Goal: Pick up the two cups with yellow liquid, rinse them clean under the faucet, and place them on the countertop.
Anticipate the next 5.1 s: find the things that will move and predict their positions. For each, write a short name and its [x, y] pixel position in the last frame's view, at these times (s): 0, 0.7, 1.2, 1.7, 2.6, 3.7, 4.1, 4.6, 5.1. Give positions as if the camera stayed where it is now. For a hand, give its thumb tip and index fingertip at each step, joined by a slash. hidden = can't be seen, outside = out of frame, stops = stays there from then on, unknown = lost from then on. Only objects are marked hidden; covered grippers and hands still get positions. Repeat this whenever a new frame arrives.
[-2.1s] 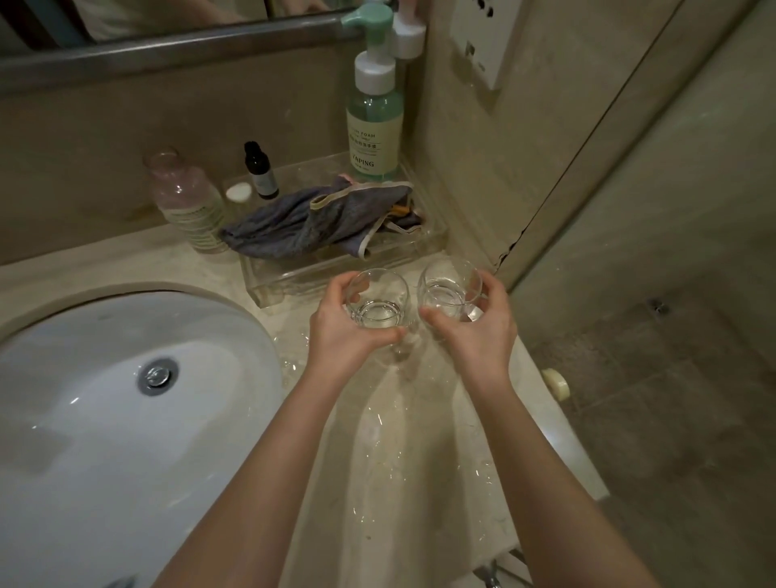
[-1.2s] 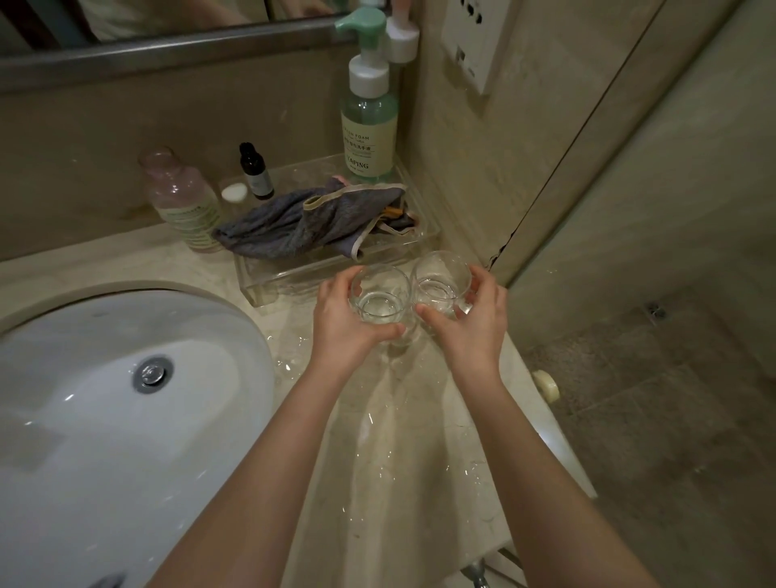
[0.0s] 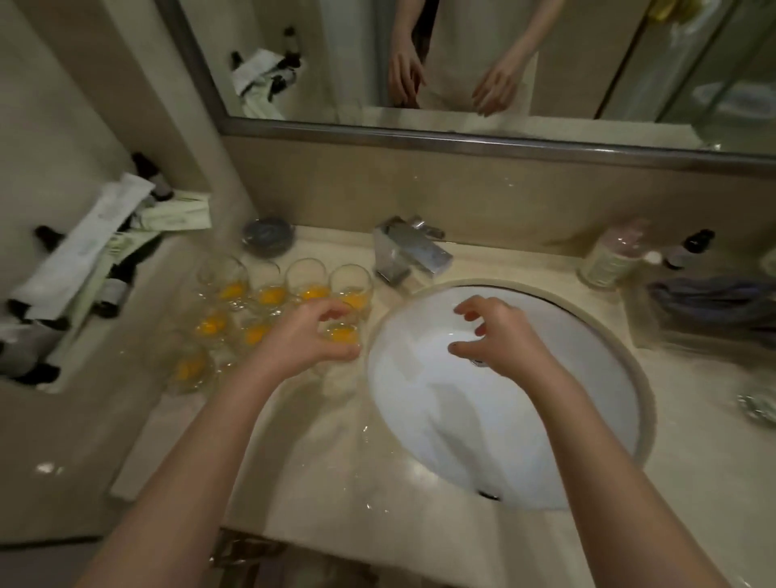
glass cup with yellow liquid: hidden [295, 322] [307, 317] [403, 332] [437, 313] [435, 308] [434, 308] [437, 302] [447, 301]
glass cup with yellow liquid: [342, 330] [331, 325] [355, 334] [479, 332] [482, 253] stops
left hand: [363, 352]/[351, 310] [304, 348]/[290, 290] [324, 338]/[297, 288] [425, 354]/[394, 305] [456, 331]/[432, 294] [450, 322]/[429, 290] [450, 322]/[429, 293] [452, 317]/[429, 287] [458, 311]/[436, 281]
right hand: [449, 345]/[453, 310] [314, 342]/[353, 307] [336, 349]/[376, 313] [458, 345]/[494, 313] [466, 256]/[496, 234] [436, 223]/[428, 220] [439, 220]/[427, 220] [468, 246]/[460, 238] [467, 291]/[451, 294]

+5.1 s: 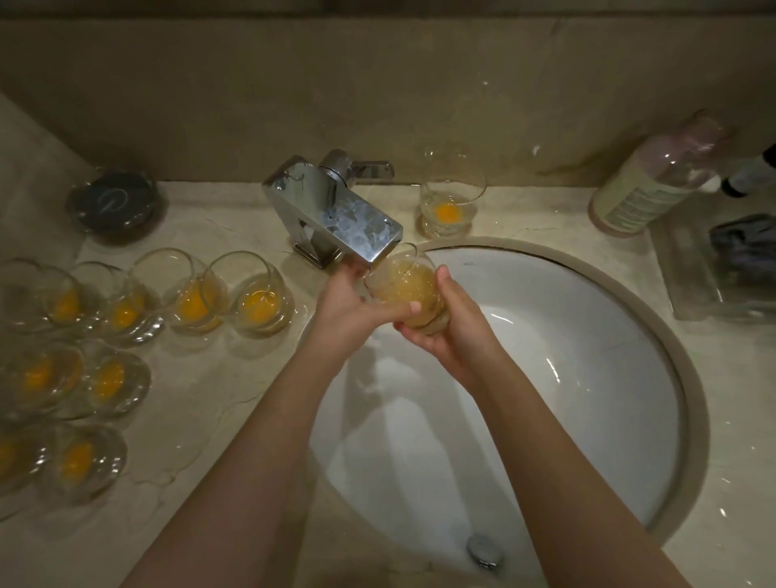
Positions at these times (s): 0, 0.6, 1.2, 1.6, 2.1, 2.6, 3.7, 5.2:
glass cup with yellow liquid: [406, 289] [406, 296] [403, 304] [406, 303] [408, 308] [412, 314] [392, 303] [393, 317]
left hand: [424, 310]/[387, 257] [409, 289]/[413, 281] [398, 277]/[404, 278] [404, 281]/[409, 287] [412, 295]/[417, 297] [407, 284]/[422, 298] [394, 272]/[387, 257] [391, 276]/[391, 264]
right hand: [436, 268]/[412, 273] [421, 264]/[403, 269] [405, 289]/[404, 275] [414, 277]/[405, 277] [416, 285]/[409, 281] [420, 288]/[406, 297] [398, 281]/[396, 251] [408, 285]/[412, 252]

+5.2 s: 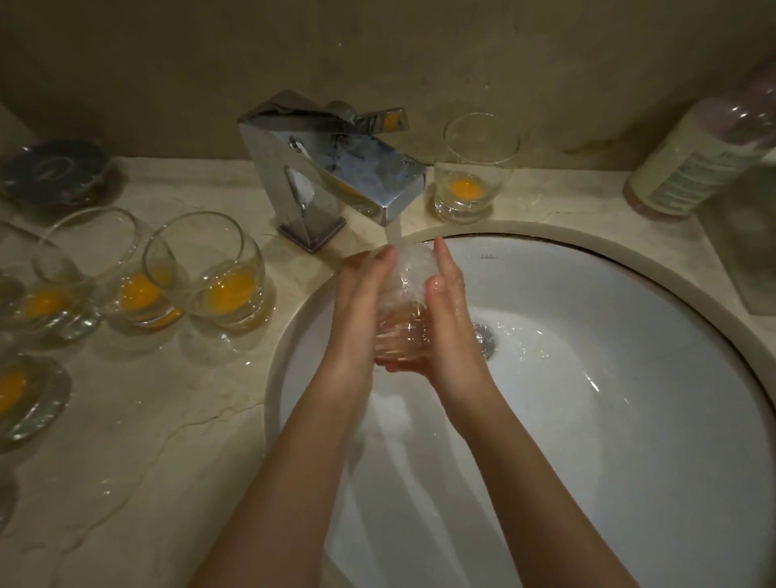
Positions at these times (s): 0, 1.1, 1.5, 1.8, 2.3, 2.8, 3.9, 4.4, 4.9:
glass cup with yellow liquid: [404, 309] [401, 309] [403, 311] [409, 314] [403, 312] [405, 320] [397, 325] [409, 328] [451, 356]
left hand: [404, 252]/[399, 251] [401, 253]/[388, 263] [400, 254]/[402, 259] [396, 262]/[419, 270] [401, 283]/[416, 286] [429, 316]/[406, 283] [419, 344]/[382, 284] [429, 346]/[392, 291] [473, 308]/[458, 343]
right hand: [425, 264]/[430, 224] [412, 273]/[416, 228] [427, 273]/[423, 231] [434, 263]/[420, 236] [430, 267]/[403, 273] [429, 268]/[409, 285] [424, 102]/[409, 95] [451, 151]/[432, 144] [465, 292]/[471, 338]

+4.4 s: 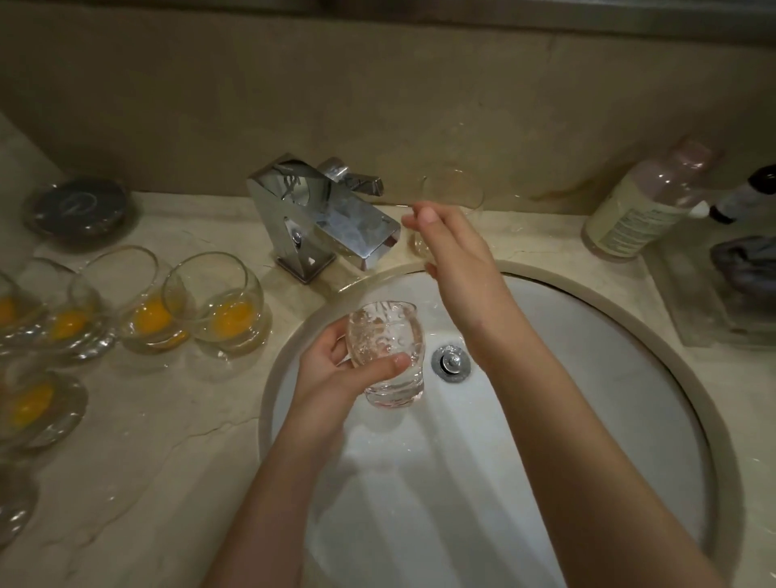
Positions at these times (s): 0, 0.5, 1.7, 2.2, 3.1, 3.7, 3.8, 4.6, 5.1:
glass cup with yellow liquid: [388, 353] [426, 378] [556, 216] [546, 217] stops
glass cup with yellow liquid: [452, 198] [452, 198] [452, 198] [450, 210] [392, 325] [380, 319] [380, 317] [394, 309] [392, 316]
left hand: [402, 370]/[374, 320] [440, 338]/[432, 366] [458, 254]/[404, 205] [474, 235]/[428, 181] [424, 363]/[375, 300] [413, 356]/[369, 292] [412, 355]/[372, 290] [410, 336]/[369, 276] [406, 326]/[417, 313]
right hand: [421, 210]/[408, 200] [435, 323]/[442, 362] [529, 217]/[578, 191] [518, 226]/[569, 194] [367, 179]/[365, 173] [376, 169]/[356, 170] [375, 167]/[356, 169] [423, 287]/[401, 292] [408, 296]/[403, 287]

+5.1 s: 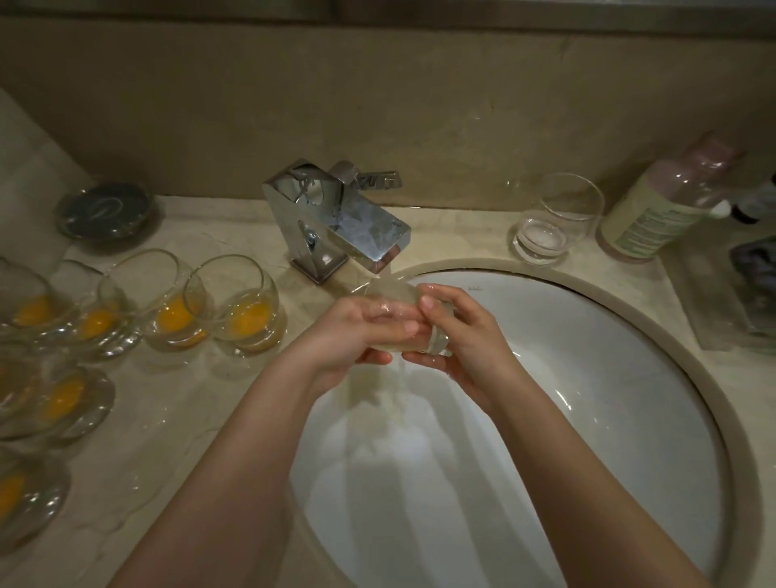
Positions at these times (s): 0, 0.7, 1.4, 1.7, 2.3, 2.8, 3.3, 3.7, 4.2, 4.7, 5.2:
glass cup with yellow liquid: [403, 318] [409, 313] [412, 313] [409, 323] [418, 305] [424, 312] [415, 316] [413, 321] [410, 327] [421, 320] [395, 325]
left hand: [417, 327]/[428, 314] [406, 299]/[421, 297] [412, 296]/[421, 294] [417, 303]/[423, 297] [417, 290]/[429, 285] [423, 300]/[431, 297] [411, 303]/[427, 298] [410, 304]/[422, 299] [406, 312]/[422, 307] [415, 311]/[406, 309] [402, 293]/[377, 276]
right hand: [419, 298]/[414, 288] [416, 309]/[419, 287] [418, 298]/[417, 288] [423, 289]/[407, 303] [422, 297]/[423, 281] [429, 280]/[409, 299] [421, 289]/[407, 296] [417, 297]/[408, 282] [416, 312]/[412, 296] [437, 306]/[420, 315] [411, 296]/[408, 261]

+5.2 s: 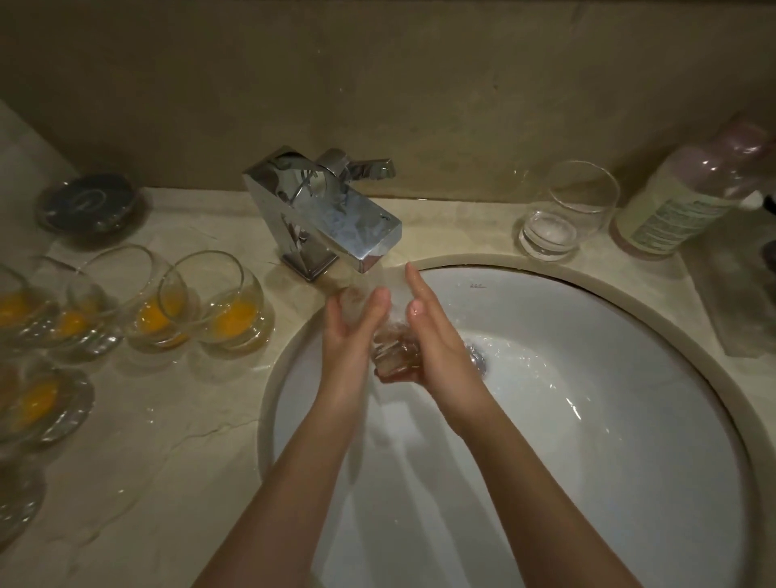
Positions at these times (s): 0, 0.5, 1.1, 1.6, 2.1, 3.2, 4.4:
glass cup with yellow liquid: [388, 327] [385, 334] [384, 338] [392, 336] [380, 331] [382, 337] [391, 343]
left hand: [395, 292]/[370, 274] [374, 286]/[373, 281] [388, 293]/[376, 280] [374, 281]/[378, 270] [360, 287]/[373, 276] [368, 289]/[375, 287] [413, 352]/[377, 303]
right hand: [404, 296]/[402, 258] [396, 303]/[394, 265] [397, 304]/[399, 264] [410, 295]/[406, 262] [380, 309]/[403, 262] [385, 305]/[394, 263] [442, 230]/[427, 223]

